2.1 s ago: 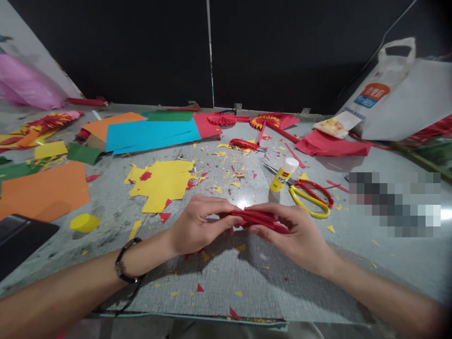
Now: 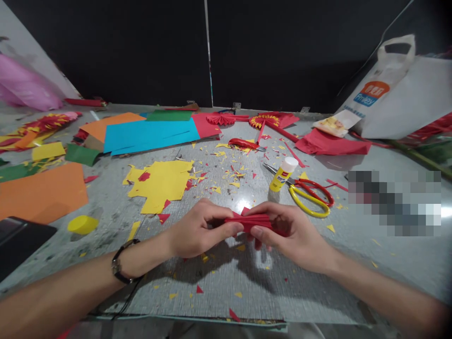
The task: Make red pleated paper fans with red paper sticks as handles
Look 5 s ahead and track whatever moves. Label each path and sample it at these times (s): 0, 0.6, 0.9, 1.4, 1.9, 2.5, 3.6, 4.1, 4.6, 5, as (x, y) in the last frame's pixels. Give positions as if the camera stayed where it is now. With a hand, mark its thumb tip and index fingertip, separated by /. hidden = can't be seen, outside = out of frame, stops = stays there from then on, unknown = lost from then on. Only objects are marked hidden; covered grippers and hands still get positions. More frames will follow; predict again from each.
red pleated paper fan: (249, 222) (246, 225) (250, 224) (254, 221) (254, 217) (255, 216) (255, 201) (255, 205) (242, 199) (244, 183)
left hand: (244, 228)/(230, 244) (246, 238)/(239, 244) (245, 237)/(243, 238) (245, 232)/(238, 251) (248, 236)/(248, 231) (248, 236)/(249, 240) (246, 229)/(243, 232) (242, 215)/(240, 211) (229, 195)/(224, 198) (235, 193)/(230, 193)
right hand: (246, 230)/(245, 225) (248, 228)/(251, 234) (245, 242)/(246, 224) (249, 245)/(247, 214) (249, 229)/(251, 223) (249, 230)/(250, 223) (258, 209)/(256, 216) (251, 218)/(245, 212) (254, 218)/(255, 201) (256, 218)/(268, 184)

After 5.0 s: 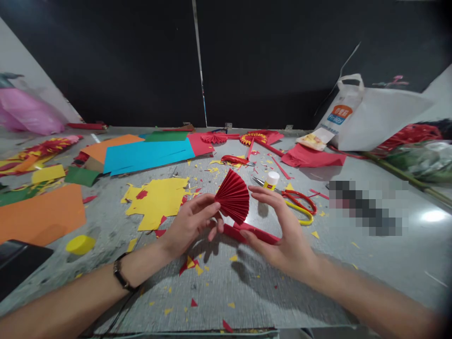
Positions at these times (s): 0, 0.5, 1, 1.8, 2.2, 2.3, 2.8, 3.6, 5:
red pleated paper fan: (233, 197) (232, 195) (230, 190) (234, 193) (236, 197) (236, 199) (234, 202) (230, 217) (219, 224)
left hand: (225, 206)/(222, 206) (225, 207)/(228, 202) (220, 197)/(217, 195) (233, 223)/(225, 217) (232, 224)/(227, 225) (233, 229)/(226, 229) (223, 239)/(229, 213) unknown
right hand: (245, 228)/(252, 197) (252, 212)/(254, 191) (254, 203)/(260, 191) (244, 220)/(248, 203) (243, 223)/(248, 207) (242, 226)/(248, 210) (243, 226)/(247, 210) (243, 249)/(249, 242) (244, 227)/(244, 217)

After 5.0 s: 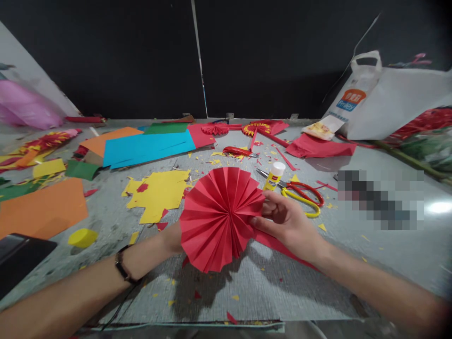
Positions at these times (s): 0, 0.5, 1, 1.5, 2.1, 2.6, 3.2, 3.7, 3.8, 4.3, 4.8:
red pleated paper fan: (221, 217) (226, 206) (231, 196) (239, 216) (254, 229) (244, 244) (240, 242) (242, 239) (241, 232) stops
right hand: (248, 220)/(248, 209) (261, 206)/(259, 195) (258, 207)/(258, 202) (252, 218)/(253, 209) (259, 224)/(262, 196) (246, 249)/(243, 228) (250, 242)/(243, 246) (250, 247)/(242, 249) (250, 239)/(241, 237) (252, 231)/(246, 227) (250, 235)/(245, 231)

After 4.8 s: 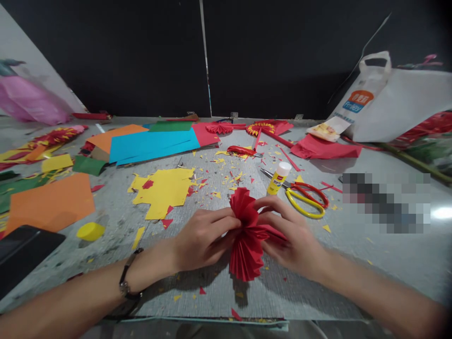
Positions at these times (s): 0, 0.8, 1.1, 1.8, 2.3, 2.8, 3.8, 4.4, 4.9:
red pleated paper fan: (246, 234) (215, 190) (219, 187) (224, 191) (233, 195) (234, 195) (235, 197) (235, 194) (232, 197)
yellow and white glue stick: (279, 178) (279, 178) (279, 178) (279, 178) (278, 179) (262, 211) (262, 217) stops
long red paper strip: (275, 233) (267, 225) (268, 225) (276, 225) (326, 236) stops
left hand: (236, 232)/(244, 235) (202, 197)/(222, 202) (197, 175)/(220, 179) (225, 187)/(211, 169) (212, 211)/(231, 179) (232, 206)/(229, 176) (229, 203)/(232, 194) (233, 204)/(231, 207) (234, 200)/(225, 177)
right hand: (255, 234)/(250, 229) (251, 224)/(254, 221) (254, 221)/(252, 218) (254, 219)/(249, 211) (272, 182)/(274, 181) (258, 220)/(253, 205) (259, 224)/(250, 210) stops

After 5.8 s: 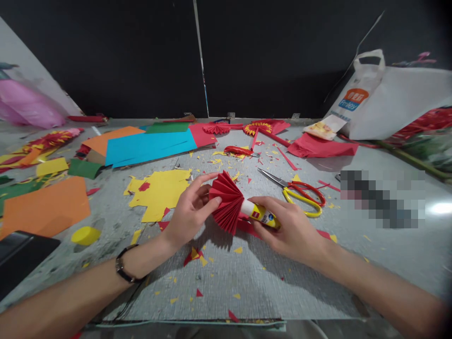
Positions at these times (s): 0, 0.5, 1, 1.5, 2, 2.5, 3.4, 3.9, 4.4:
red pleated paper fan: (227, 202) (230, 207) (235, 215) (232, 215) (237, 213) (236, 215) (235, 203) (238, 201) (239, 202)
yellow and white glue stick: (260, 214) (261, 210) (260, 212) (260, 215) (262, 210) (261, 212) (262, 209) stops
left hand: (226, 197)/(220, 178) (223, 198)/(210, 202) (231, 209)/(239, 210) (238, 228)/(244, 205) (239, 228)/(247, 197) (239, 227)/(249, 200) (238, 221)/(252, 192) stops
right hand: (258, 221)/(248, 207) (258, 217)/(249, 204) (257, 219)/(249, 205) (256, 221)/(248, 206) (259, 217)/(250, 199) (259, 218)/(249, 202) (257, 214)/(250, 197) (260, 207)/(253, 192) (260, 207)/(254, 193)

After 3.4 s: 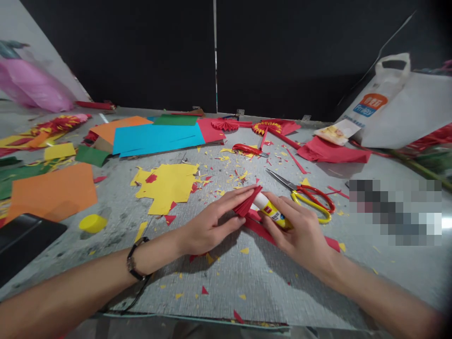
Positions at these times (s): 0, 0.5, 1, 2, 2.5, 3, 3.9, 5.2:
red pleated paper fan: (246, 202) (249, 200) (250, 202) (253, 203) (254, 199) (254, 200) (255, 197) (256, 200)
yellow and white glue stick: (271, 210) (274, 207) (271, 207) (268, 211) (265, 216) (264, 218) (263, 215) (252, 224)
left hand: (249, 221)/(265, 192) (247, 216)/(258, 192) (249, 218)/(261, 194) (250, 224)/(263, 187) (253, 233)/(259, 184) (260, 250)/(257, 182) (259, 262)/(257, 186) (241, 214)/(265, 193)
right hand: (266, 215)/(260, 198) (270, 208)/(264, 192) (269, 208)/(264, 193) (268, 215)/(263, 199) (263, 223)/(259, 203) (263, 225)/(258, 205) (264, 222)/(257, 202) (261, 232)/(251, 214)

